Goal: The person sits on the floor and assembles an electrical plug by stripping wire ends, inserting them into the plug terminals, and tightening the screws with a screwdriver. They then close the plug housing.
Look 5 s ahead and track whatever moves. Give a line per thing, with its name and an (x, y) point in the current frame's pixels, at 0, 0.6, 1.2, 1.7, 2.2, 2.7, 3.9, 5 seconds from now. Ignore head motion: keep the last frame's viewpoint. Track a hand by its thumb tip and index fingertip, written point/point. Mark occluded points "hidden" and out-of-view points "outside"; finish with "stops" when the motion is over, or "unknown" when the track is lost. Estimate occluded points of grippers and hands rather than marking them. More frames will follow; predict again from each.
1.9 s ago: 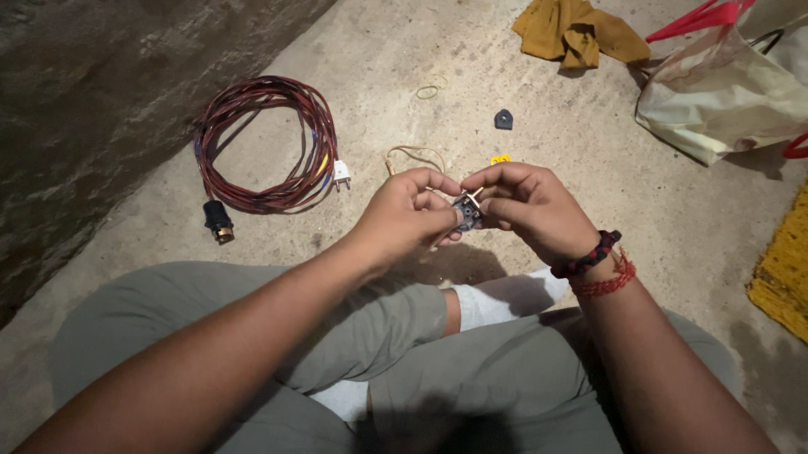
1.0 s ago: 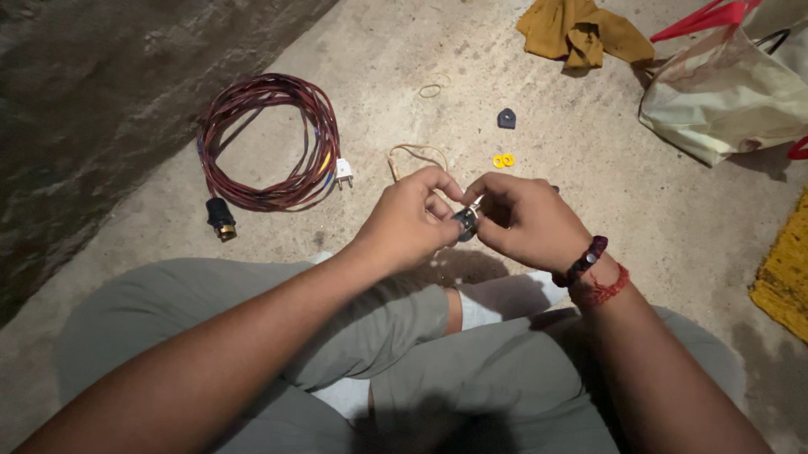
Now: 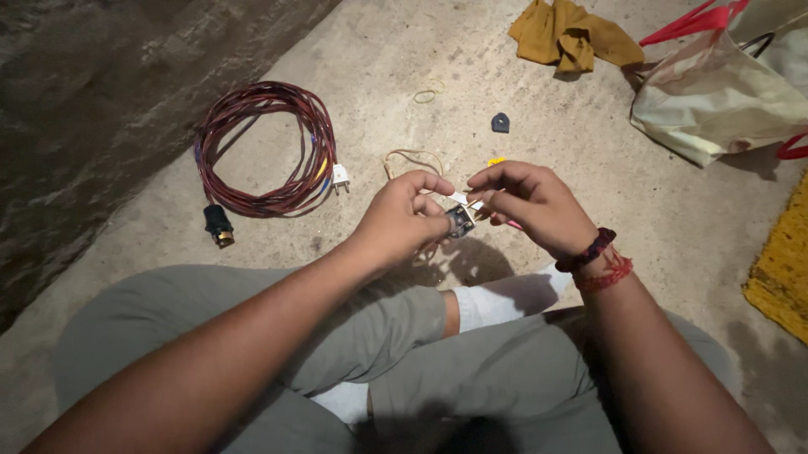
dark two-pin plug body: (460, 221) (465, 225) (434, 188) (445, 175) (454, 180) (451, 171) (457, 171) (456, 176)
dark plug cover: (500, 122) (500, 122) (500, 122) (500, 122) (490, 132) (506, 97) (451, 172) (463, 178)
thin beige wire: (412, 160) (420, 165) (421, 237) (435, 218) (439, 219) (428, 251) (375, 153) (428, 238)
left hand: (447, 225)/(450, 195) (454, 215)/(458, 218) (428, 199)/(440, 169) (425, 179)/(443, 153) (432, 184)/(449, 161) (438, 190)/(450, 148) (451, 196)/(456, 148) (448, 191)/(454, 159)
right hand: (488, 201)/(471, 188) (478, 200)/(466, 196) (535, 160)/(531, 162) (497, 142)/(495, 121) (497, 150)/(488, 134) (505, 108)/(505, 99) (461, 195)/(466, 155) (472, 192)/(478, 171)

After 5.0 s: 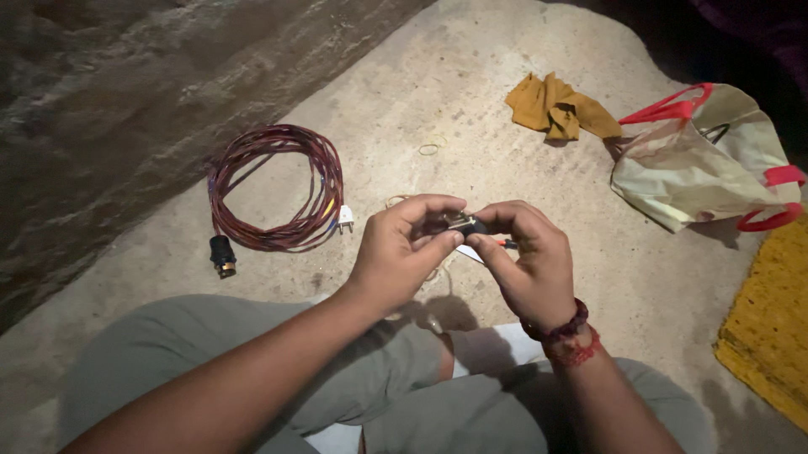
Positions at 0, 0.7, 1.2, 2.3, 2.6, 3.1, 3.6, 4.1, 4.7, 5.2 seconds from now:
dark two-pin plug body: (462, 224) (454, 223) (422, 212) (364, 149) (346, 127) (352, 129) (380, 155) (412, 177) (412, 221) (411, 176)
dark plug cover: (473, 227) (454, 225) (422, 213) (363, 151) (345, 130) (351, 130) (379, 156) (411, 179) (416, 225) (403, 176)
thin beige wire: (433, 280) (427, 268) (417, 261) (404, 227) (396, 223) (397, 229) (403, 230) (406, 233) (468, 252) (459, 244)
black and red screwdriver: (510, 243) (510, 243) (510, 243) (510, 243) (510, 243) (511, 252) (546, 231) (538, 235) (552, 227) (563, 232)
small yellow plastic ring: (501, 216) (501, 216) (501, 216) (494, 229) (493, 231) stops
left hand: (454, 237)/(460, 209) (448, 228)/(451, 229) (418, 209)/(424, 215) (363, 150)/(369, 153) (344, 130)/(349, 134) (351, 130)/(355, 135) (379, 157)/(383, 163) (409, 181)/(415, 181) (411, 220)/(421, 203) (407, 173)/(426, 162)
right hand: (476, 240)/(482, 221) (467, 227)/(461, 222) (446, 258)/(444, 258) (486, 217)/(481, 213) (498, 238)/(499, 227) (511, 252)/(510, 249) (545, 240)/(548, 237) (534, 240)/(539, 239) (526, 246)/(533, 240) (549, 235)/(553, 227)

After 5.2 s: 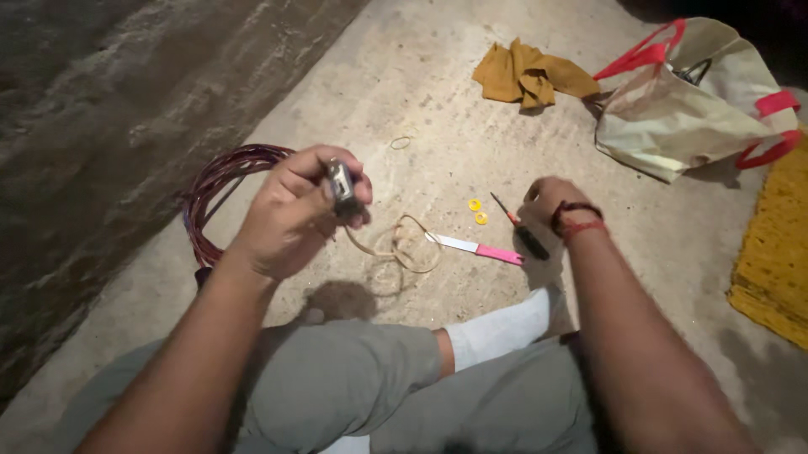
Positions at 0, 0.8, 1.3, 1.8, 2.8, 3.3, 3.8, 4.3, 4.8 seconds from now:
dark two-pin plug body: (340, 187) (297, 156) (296, 158) (304, 161) (308, 167) (311, 171) (324, 176) (360, 188) (377, 189)
dark plug cover: (335, 188) (297, 158) (296, 160) (304, 163) (308, 169) (311, 172) (325, 177) (361, 189) (377, 190)
thin beige wire: (404, 250) (374, 260) (370, 259) (367, 258) (363, 260) (362, 260) (361, 252) (362, 240) (370, 247)
black and red screwdriver: (520, 227) (520, 227) (520, 227) (520, 227) (490, 226) (495, 225) stops
pink-handled knife: (477, 248) (476, 262) (449, 268) stops
small yellow plastic ring: (475, 204) (475, 204) (475, 204) (475, 204) (475, 204) (475, 204) (449, 209) (446, 194) (446, 194)
small yellow plastic ring: (481, 218) (481, 218) (472, 224) (477, 228) (476, 239) stops
left hand: (333, 185)/(354, 169) (288, 159)/(294, 147) (289, 159)/(293, 148) (294, 165)/(299, 151) (297, 172)/(302, 157) (301, 174)/(306, 162) (315, 182)/(318, 166) (354, 193)/(358, 182) (370, 194)/(373, 181)
right hand: (526, 213)/(530, 203) (486, 268)/(485, 262) (476, 229)/(483, 223) (477, 223)/(484, 223) (505, 231)/(520, 225) (499, 208)/(504, 201) (459, 221)/(458, 208) (437, 147)/(434, 146) (431, 143)/(433, 145)

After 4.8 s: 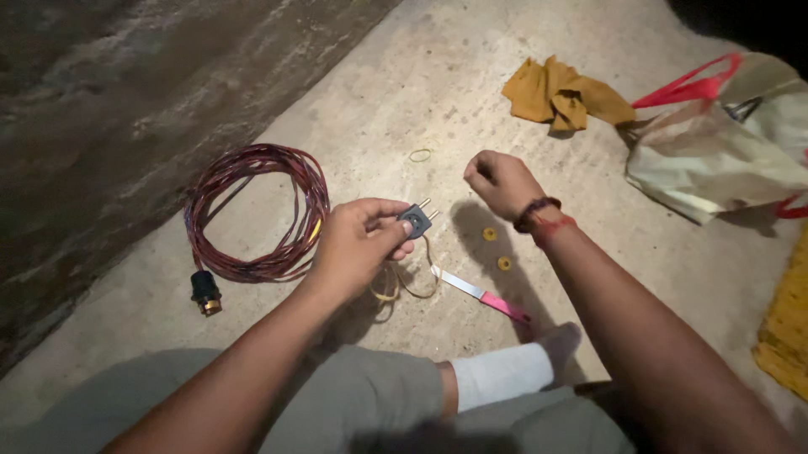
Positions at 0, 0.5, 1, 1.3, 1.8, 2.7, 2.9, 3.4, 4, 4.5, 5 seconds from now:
dark two-pin plug body: (414, 221) (436, 246) (435, 257) (436, 259) (433, 263) (439, 265) (439, 267) (436, 265) (435, 267) (436, 260) (433, 255)
dark plug cover: (414, 222) (436, 247) (435, 258) (436, 261) (433, 265) (439, 266) (439, 268) (436, 266) (435, 269) (436, 261) (433, 256)
thin beige wire: (401, 280) (406, 296) (403, 301) (399, 304) (411, 299) (408, 303) (411, 304) (410, 304) (409, 307) (409, 305) (409, 299)
left hand: (407, 226)/(410, 211) (428, 248)/(432, 236) (426, 254)/(429, 247) (428, 257)/(432, 249) (428, 262)/(433, 257) (429, 264)/(437, 257) (430, 267)/(438, 259) (428, 264)/(435, 255) (432, 267)/(438, 263) (431, 263)/(438, 249) (429, 259)/(433, 242)
right hand: (469, 174)/(470, 176) (452, 249)/(455, 245) (448, 258)/(447, 254) (446, 260)/(448, 257) (442, 257)/(448, 250) (446, 264)/(445, 254) (446, 267)/(446, 257) (453, 268)/(442, 252) (450, 266)/(443, 254) (490, 234)/(483, 229) (552, 255)/(555, 250)

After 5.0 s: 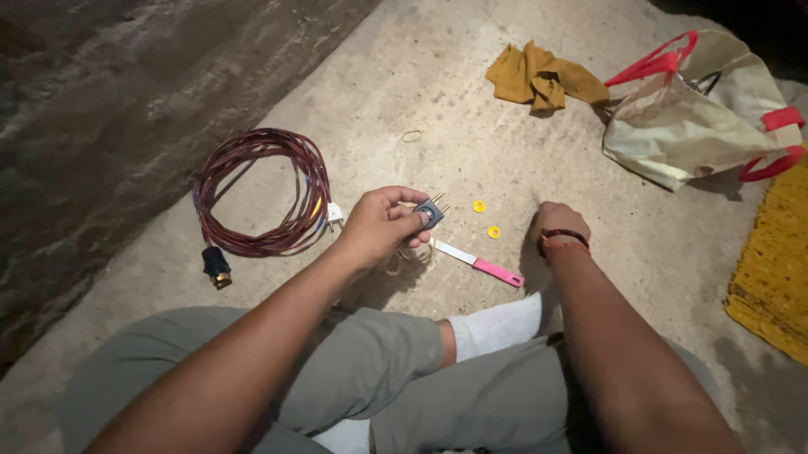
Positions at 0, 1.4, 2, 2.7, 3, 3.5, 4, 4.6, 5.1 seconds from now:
dark two-pin plug body: (429, 213) (413, 198) (419, 200) (431, 202) (433, 200) (431, 208) (403, 207) (399, 200) (403, 200)
dark plug cover: (429, 214) (413, 200) (419, 201) (431, 203) (433, 201) (431, 210) (403, 209) (399, 202) (403, 201)
black and red screwdriver: hidden (467, 173) (577, 123) (464, 181) (467, 174) (467, 177) (525, 143) (475, 163) (462, 165)
left hand: (425, 217)/(428, 202) (410, 201)/(413, 192) (416, 200)/(423, 183) (419, 188)/(426, 190) (426, 198)/(432, 195) (421, 194)/(427, 202) (392, 194)/(406, 204) (386, 188)/(402, 195) (389, 188)/(401, 193)
right hand: (543, 220)/(546, 216) (446, 189)/(439, 183) (554, 134)/(549, 137) (447, 208)/(439, 189) (449, 201)/(442, 185) (444, 203)/(436, 191) (495, 161)/(495, 170) (474, 177)/(473, 173) (465, 179)/(468, 174)

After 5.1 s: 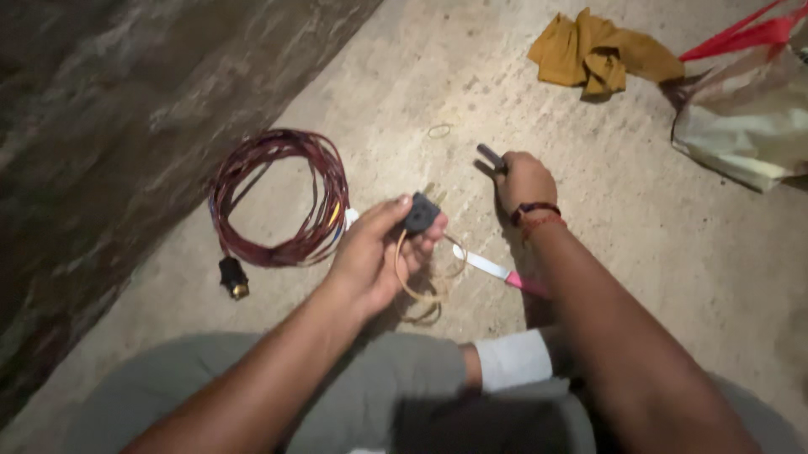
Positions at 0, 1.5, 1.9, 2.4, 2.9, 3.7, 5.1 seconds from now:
dark two-pin plug body: (420, 213) (438, 242) (439, 243) (437, 242) (435, 236) (433, 243) (445, 255)
dark plug cover: (420, 214) (438, 244) (439, 244) (437, 243) (435, 237) (433, 246) (445, 256)
thin beige wire: (418, 280) (424, 306) (423, 304) (423, 306) (422, 304) (426, 308) (428, 319)
black and red screwdriver: (494, 159) (455, 229) (450, 237) (450, 238) (470, 224) (449, 242) (463, 224)
left hand: (404, 201)/(419, 204) (430, 221)/(433, 232) (429, 223)/(430, 231) (424, 222)/(430, 230) (421, 215)/(435, 231) (421, 220)/(434, 232) (440, 231)/(450, 247)
right hand: (499, 171)/(502, 165) (458, 246)/(459, 235) (460, 253)/(457, 240) (460, 247)/(457, 235) (465, 242)/(456, 230) (461, 256)/(448, 237) (467, 249)/(479, 241)

